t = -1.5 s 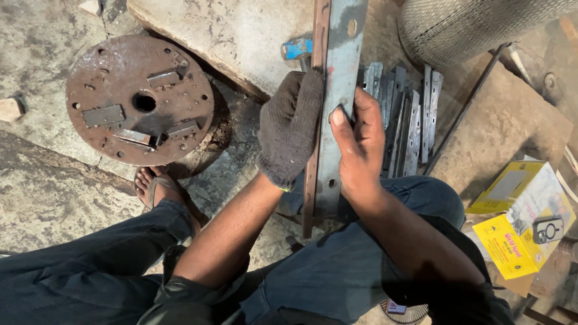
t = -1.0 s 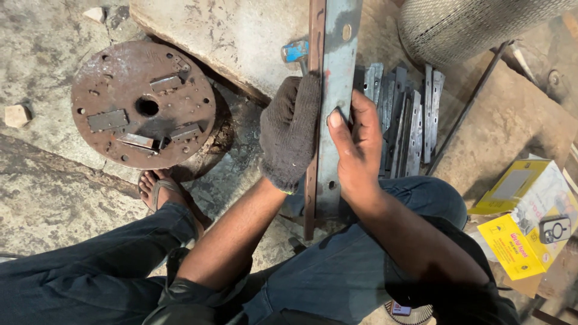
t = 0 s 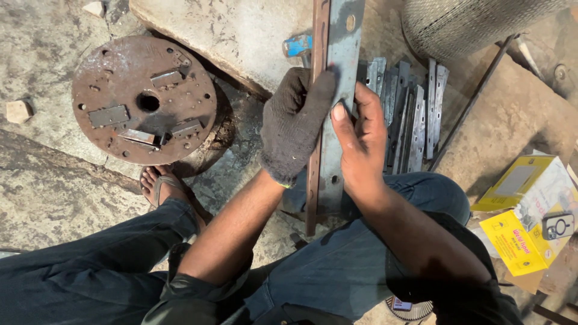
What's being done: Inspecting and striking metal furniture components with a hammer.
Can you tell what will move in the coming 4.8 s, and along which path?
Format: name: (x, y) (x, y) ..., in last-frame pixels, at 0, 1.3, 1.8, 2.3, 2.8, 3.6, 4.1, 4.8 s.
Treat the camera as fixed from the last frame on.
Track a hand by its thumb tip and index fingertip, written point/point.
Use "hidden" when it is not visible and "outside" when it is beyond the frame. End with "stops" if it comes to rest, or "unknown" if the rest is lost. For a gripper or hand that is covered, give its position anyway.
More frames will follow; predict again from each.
grey flat metal strip with holes: (342, 83) (362, 82) (356, 85) (351, 84) (350, 84) (355, 85) stops
rusty brown metal bar: (318, 97) (334, 95) (331, 101) (327, 100) (327, 100) (331, 98) stops
left hand: (328, 77)/(327, 88) (342, 80)/(340, 67) (334, 79)/(336, 68) (325, 80)/(326, 69) (326, 80)/(327, 69) (330, 82)/(329, 71) stops
right hand: (339, 112)/(350, 85) (368, 113)/(346, 115) (362, 112)/(340, 115) (361, 113)/(344, 118) (361, 111)/(346, 116) (371, 107)/(340, 112) (372, 107)/(339, 112) (373, 106)/(337, 103)

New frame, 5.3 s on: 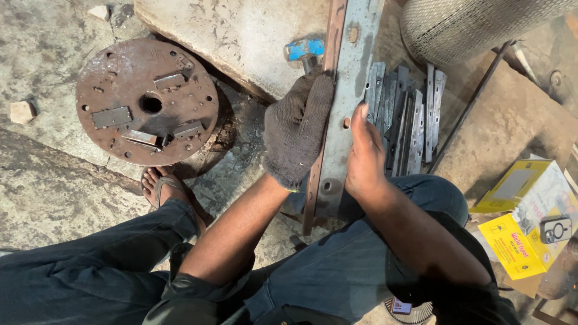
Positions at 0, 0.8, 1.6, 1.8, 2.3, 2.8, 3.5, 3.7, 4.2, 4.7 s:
grey flat metal strip with holes: (350, 87) (355, 83) (308, 72) (308, 69) (322, 77) (316, 75) (314, 83) (315, 84) (309, 86) (304, 87)
rusty brown metal bar: (326, 101) (324, 99) (287, 81) (288, 79) (295, 87) (291, 86) (302, 92) (303, 94) (297, 99) (291, 100)
left hand: (326, 84)/(325, 74) (329, 86)/(326, 74) (305, 80)/(292, 69) (305, 80)/(291, 67) (295, 66)/(304, 52) (291, 58)/(293, 39) (293, 63)/(293, 43) (292, 67)/(294, 50) (287, 66)/(287, 53) (281, 70)/(277, 50)
right hand: (366, 109)/(336, 115) (360, 104)/(338, 116) (305, 132)/(325, 97) (302, 133)/(322, 98) (316, 126)/(321, 102) (310, 130)/(308, 104) (311, 139)/(303, 113) (311, 141)/(305, 116) (308, 139)/(303, 117) (307, 139)/(304, 117)

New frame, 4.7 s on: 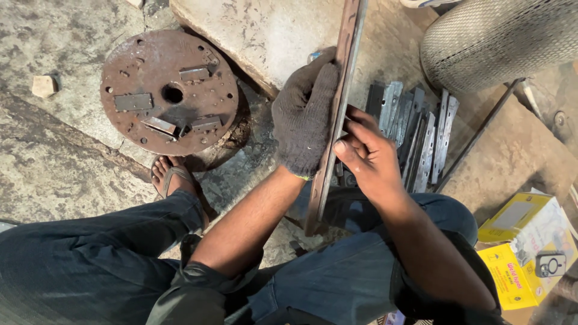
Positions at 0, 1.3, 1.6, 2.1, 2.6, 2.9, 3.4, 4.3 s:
grey flat metal strip with holes: (345, 94) (353, 94) (352, 93) (350, 92) (349, 92) (339, 92) (310, 118) (288, 81)
rusty brown metal bar: (335, 104) (344, 104) (345, 102) (342, 103) (341, 101) (328, 99) (255, 156) (256, 131)
hammer with blue head: (315, 57) (315, 57) (315, 57) (315, 57) (315, 57) (315, 57) (315, 57) (330, 47)
left hand: (333, 74)/(330, 55) (341, 70)/(337, 52) (342, 64)/(339, 48) (341, 66)/(337, 49) (341, 66)/(336, 53) (339, 66)/(331, 51) (260, 151)/(252, 142) (285, 121)/(283, 133)
right hand: (339, 144)/(338, 123) (345, 141)/(342, 123) (346, 137)/(342, 119) (345, 137)/(340, 120) (342, 137)/(337, 119) (332, 124)/(331, 110) (306, 128)/(317, 122) (327, 127)/(344, 125)

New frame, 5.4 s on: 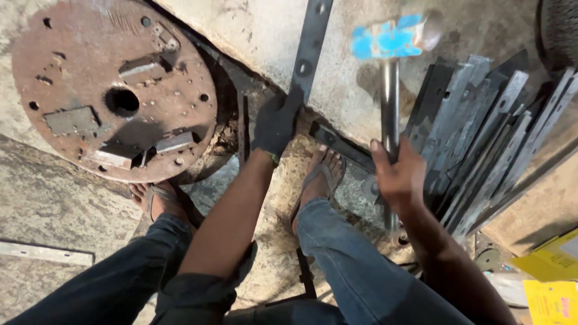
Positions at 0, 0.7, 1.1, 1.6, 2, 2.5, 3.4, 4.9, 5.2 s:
grey flat metal strip with holes: (307, 59) (301, 65) (299, 59) (299, 52) (303, 56) (303, 46) (324, 36) (343, 23) (346, 22)
hammer with blue head: (390, 95) (344, 90) (348, 89) (334, 89) (342, 78) (386, 62) (370, 81) (454, 37) (447, 28)
left hand: (298, 90)/(299, 108) (297, 86)/(298, 106) (296, 86)/(297, 105) (296, 86)/(298, 108) (299, 87)/(301, 108) (306, 96)/(275, 70) (311, 63)/(294, 52) (310, 66)/(294, 59) (310, 68)/(296, 60)
right hand: (373, 143)/(382, 151) (353, 132)/(369, 128) (355, 130)/(372, 126) (348, 134)/(365, 129) (353, 122)/(372, 120) (377, 114)/(391, 121) (370, 125)/(385, 121) (425, 70)/(438, 67) (421, 60)/(432, 70)

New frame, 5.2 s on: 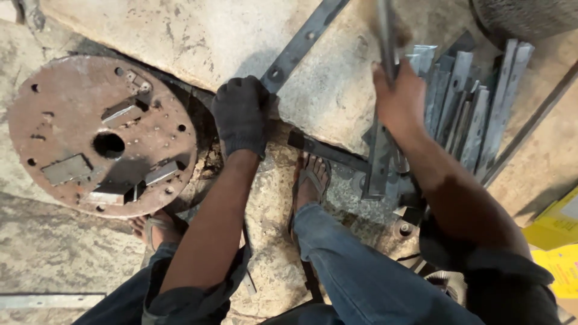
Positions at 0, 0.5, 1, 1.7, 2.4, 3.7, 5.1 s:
grey flat metal strip with holes: (296, 51) (293, 54) (289, 52) (292, 52) (297, 50) (322, 95) (338, 212)
rusty brown metal bar: (244, 237) (244, 237) (244, 237) (244, 237) (244, 237) (244, 237) outside
hammer with blue head: (387, 38) (381, 45) (335, 62) (365, 46) (367, 37) (425, 89) (425, 89)
left hand: (274, 95)/(258, 91) (273, 96)/(260, 89) (273, 95)/(259, 88) (273, 100)/(258, 93) (273, 99)/(259, 94) (314, 172)/(308, 171) (292, 311)/(285, 248)
right hand: (374, 69)/(386, 75) (366, 75)/(379, 80) (342, 101)/(360, 100) (358, 88)/(374, 91) (360, 74)/(374, 81) (303, 112)/(322, 112) (345, 307)/(328, 248)

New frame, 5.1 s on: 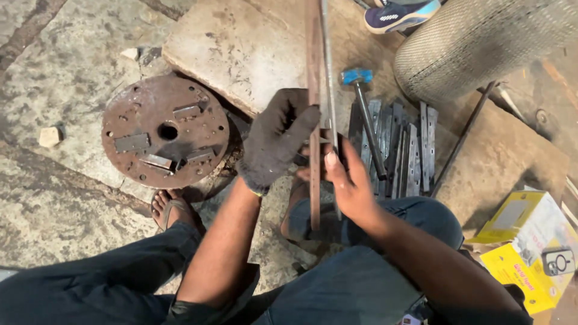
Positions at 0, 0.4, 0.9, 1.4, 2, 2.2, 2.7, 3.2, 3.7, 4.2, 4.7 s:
grey flat metal strip with holes: (331, 99) (349, 100) (348, 102) (332, 106) (339, 99) (342, 99) (349, 97) (340, 101) (320, 113) (298, 98) (295, 97)
rusty brown metal bar: (313, 104) (337, 108) (335, 110) (320, 113) (327, 108) (329, 108) (335, 107) (328, 110) (267, 133) (255, 178) (257, 151)
left hand: (315, 113)/(309, 105) (337, 122)/(331, 111) (333, 117)/(332, 106) (320, 106)/(317, 104) (324, 105)/(324, 105) (326, 106)/(325, 105) (332, 105)/(330, 105) (327, 110)/(323, 113) (278, 137)/(269, 142) (260, 177)/(251, 182) (292, 130)/(296, 139)
right hand: (331, 157)/(322, 137) (343, 158)/(325, 146) (347, 153)/(330, 144) (335, 148)/(315, 144) (338, 152)/(320, 144) (339, 151)/(321, 147) (345, 152)/(325, 142) (337, 150)/(323, 137) (318, 116)/(326, 130) (289, 109)/(306, 114) (327, 93)/(336, 90)

